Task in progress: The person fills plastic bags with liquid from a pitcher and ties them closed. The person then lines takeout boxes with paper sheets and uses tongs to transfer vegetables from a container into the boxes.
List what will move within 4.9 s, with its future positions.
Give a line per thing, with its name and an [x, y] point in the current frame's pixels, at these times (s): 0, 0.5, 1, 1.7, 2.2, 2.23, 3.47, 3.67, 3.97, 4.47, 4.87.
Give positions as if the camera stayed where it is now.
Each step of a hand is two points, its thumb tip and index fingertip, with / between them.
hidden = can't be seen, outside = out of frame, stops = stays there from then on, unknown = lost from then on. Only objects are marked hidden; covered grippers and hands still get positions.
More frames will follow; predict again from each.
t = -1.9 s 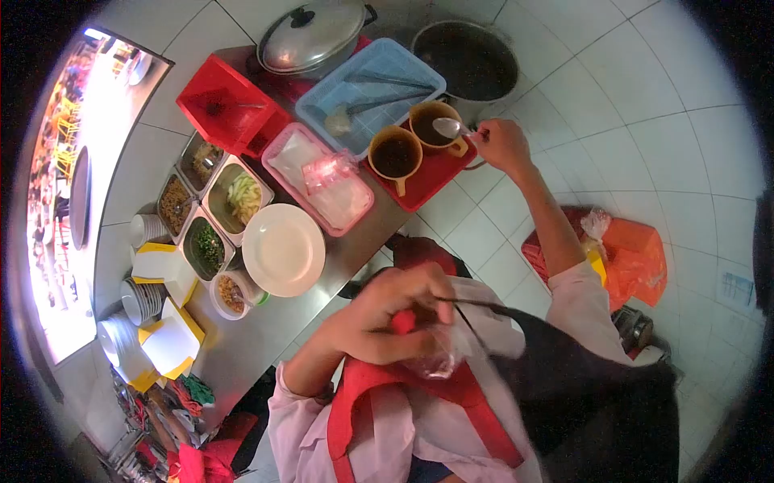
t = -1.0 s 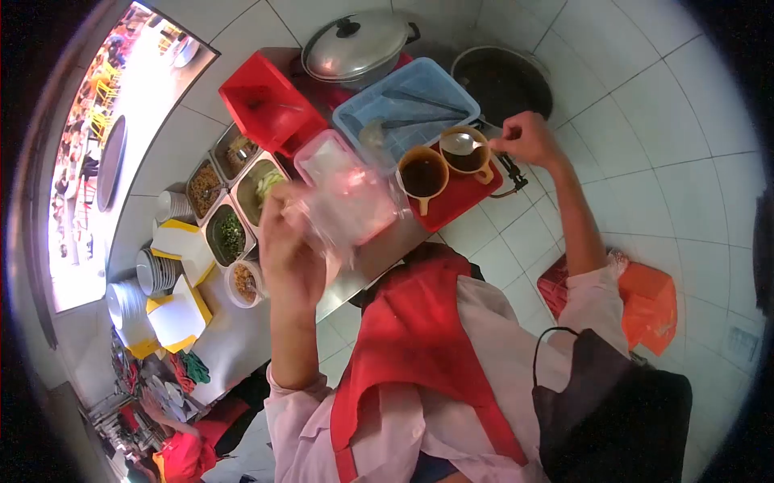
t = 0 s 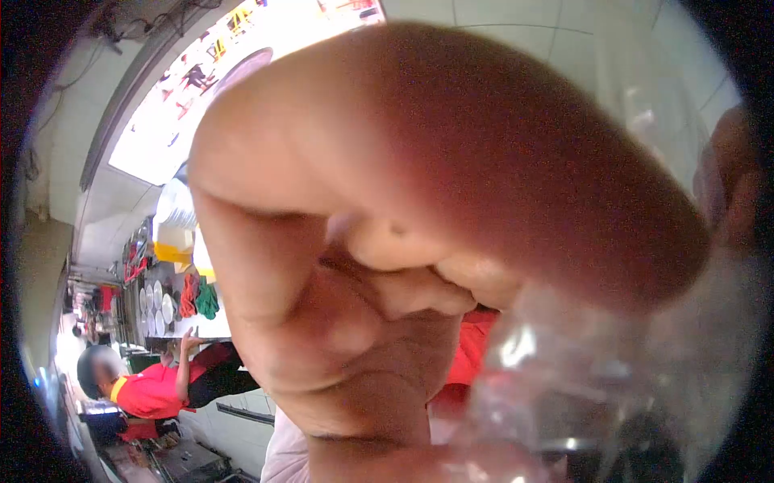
metal spoon: [598, 288] [581, 282] [567, 277] [538, 279] hidden hidden [533, 273] stops
small clear plastic bag: [593, 362] [581, 414] [443, 226] [563, 409] [495, 355] [492, 363] hidden hidden [410, 270] [405, 272] [417, 277]
left hand: [569, 447]/[632, 336] [549, 467]/[606, 368] [402, 232]/[354, 151] [597, 420]/[616, 404] [543, 397]/[537, 377] [531, 418]/[531, 387] unknown
right hand: [615, 314]/[684, 261] [596, 328]/[675, 288] [602, 260]/[629, 246] [551, 286]/[561, 272] [632, 425]/[586, 392] [621, 431]/[583, 402] unknown

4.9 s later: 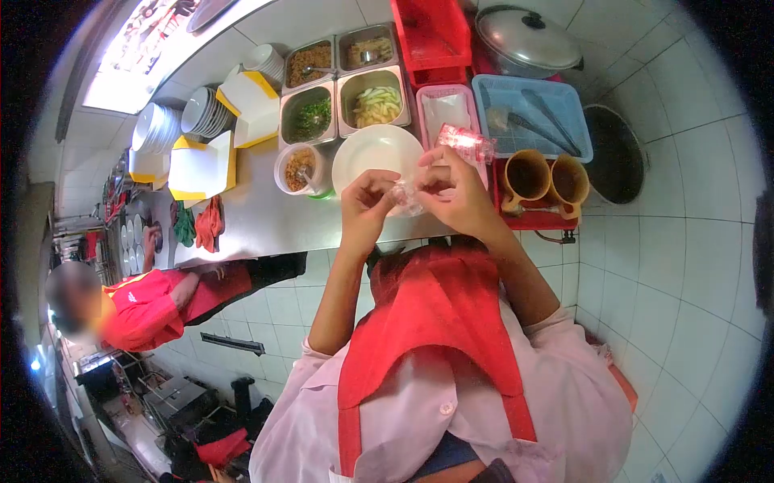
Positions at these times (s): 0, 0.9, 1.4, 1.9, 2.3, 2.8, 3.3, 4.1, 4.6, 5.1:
small clear plastic bag: [406, 193] [422, 178] [390, 179] [448, 213] [416, 214] [383, 179] [367, 158] [379, 159] [381, 162] [385, 165]
yellow plastic pitcher mug: [568, 181] [568, 181] [568, 181] [568, 181] [568, 181] [569, 176] [591, 162] [419, 141] stops
left hand: [399, 185]/[398, 177] [410, 177]/[390, 176] [396, 173]/[393, 160] [445, 206]/[455, 192] [415, 200]/[420, 189] [391, 159]/[390, 155] [364, 152]/[366, 143] [378, 139]/[383, 140] [381, 136]/[388, 137] [382, 138]/[389, 138]
right hand: [423, 191]/[421, 164] [429, 182]/[451, 150] [558, 162]/[504, 129] [601, 181]/[566, 136] [600, 250]/[601, 249] [570, 197]/[572, 196] [619, 183]/[610, 180] [459, 131]/[457, 138] [447, 131]/[450, 133] [445, 129]/[450, 132]

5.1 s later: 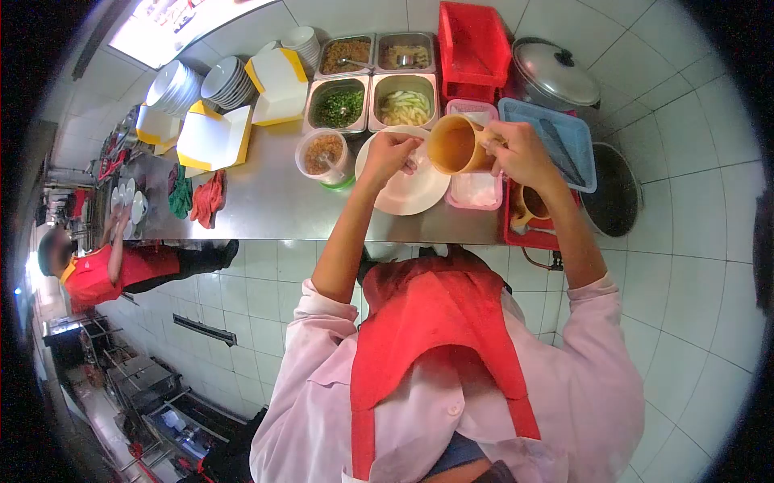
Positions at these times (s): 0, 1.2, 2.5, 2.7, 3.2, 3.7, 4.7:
yellow plastic pitcher mug: [457, 145] [447, 143] [440, 144] [440, 145] [442, 150] [441, 145] [580, 203]
left hand: [418, 137]/[423, 139] [401, 134]/[408, 125] [402, 132]/[404, 122] [400, 130]/[402, 123] [404, 137]/[401, 139] [403, 135]/[401, 129] [391, 140]/[390, 141]
right hand: [486, 138]/[488, 142] [476, 131]/[478, 136] [463, 133]/[466, 135] [463, 136]/[465, 136] [466, 143]/[466, 141] [465, 137]/[468, 137] [581, 226]/[582, 225]

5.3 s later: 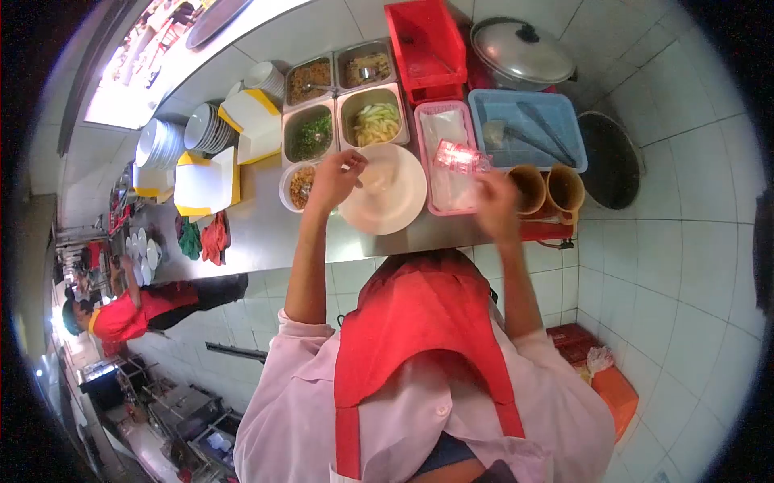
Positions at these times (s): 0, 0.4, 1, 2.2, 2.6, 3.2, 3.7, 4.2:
small clear plastic bag: [376, 176] [370, 173] [363, 178] [366, 166] [350, 158] [338, 158] [354, 150] [365, 148]
left hand: [362, 163]/[364, 162] [362, 170]/[357, 166] [362, 173]/[353, 159] [363, 170]/[369, 149] [355, 124]/[372, 137] [341, 118]/[360, 114] [353, 134]/[369, 129] [370, 159]/[378, 148]
right hand: [478, 185]/[479, 174] [374, 166]/[370, 161] [381, 178]/[389, 175] [354, 163]/[360, 152] [342, 120]/[349, 100] [328, 128]/[320, 115] [339, 102]/[378, 92] [368, 162]/[369, 141]

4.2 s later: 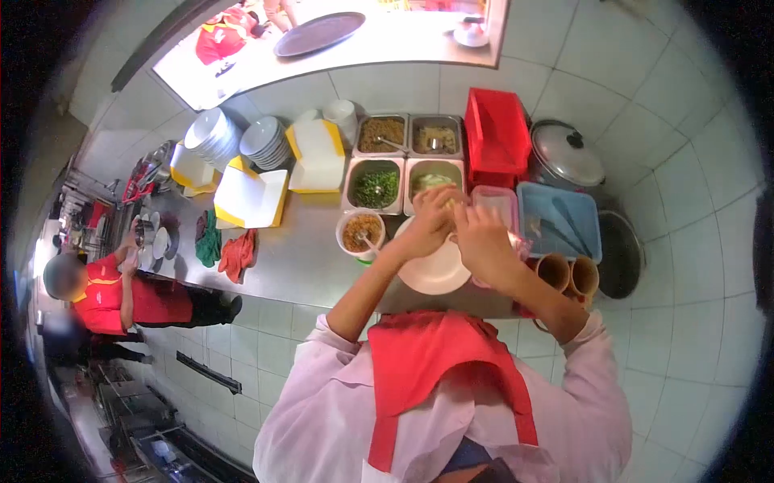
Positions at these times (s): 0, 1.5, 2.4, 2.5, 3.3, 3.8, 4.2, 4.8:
small clear plastic bag: [452, 213] [443, 250] [438, 247] stops
left hand: [450, 223]/[459, 215] [447, 253]/[440, 251] [439, 251]/[437, 245] [438, 249]/[435, 246] [432, 249]/[431, 248] [437, 251]/[434, 248] stops
right hand: [456, 225]/[462, 207] [451, 256]/[448, 250] [444, 247]/[442, 242] stops

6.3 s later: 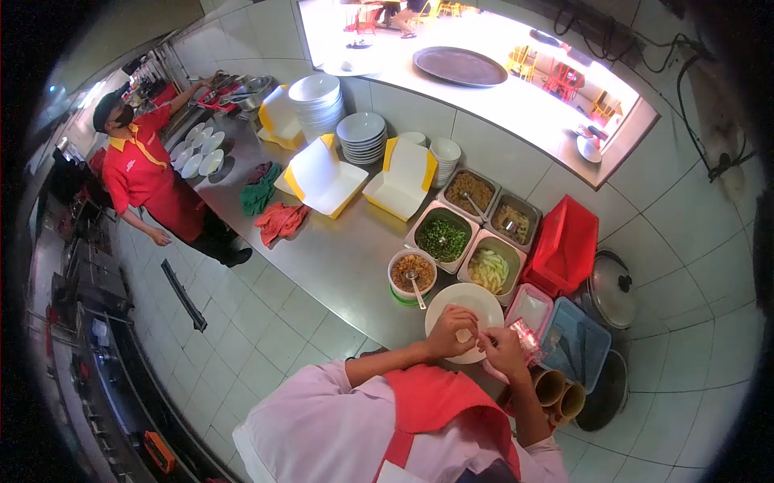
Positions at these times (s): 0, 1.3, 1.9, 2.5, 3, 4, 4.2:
small clear plastic bag: [468, 336] [562, 341] [524, 345] [539, 349] [531, 346] [537, 335] [537, 339]
left hand: [476, 336]/[472, 333] [475, 331]/[484, 320] [507, 340]/[519, 330] [529, 345]/[543, 327] [524, 352]/[546, 322] [529, 347]/[545, 308] [532, 343]/[546, 304]
right hand: [482, 334]/[481, 337] [569, 342]/[571, 347] [538, 348]/[542, 346] [542, 343]/[547, 343] [527, 353]/[535, 346] [527, 347]/[531, 342] [525, 343]/[531, 329]

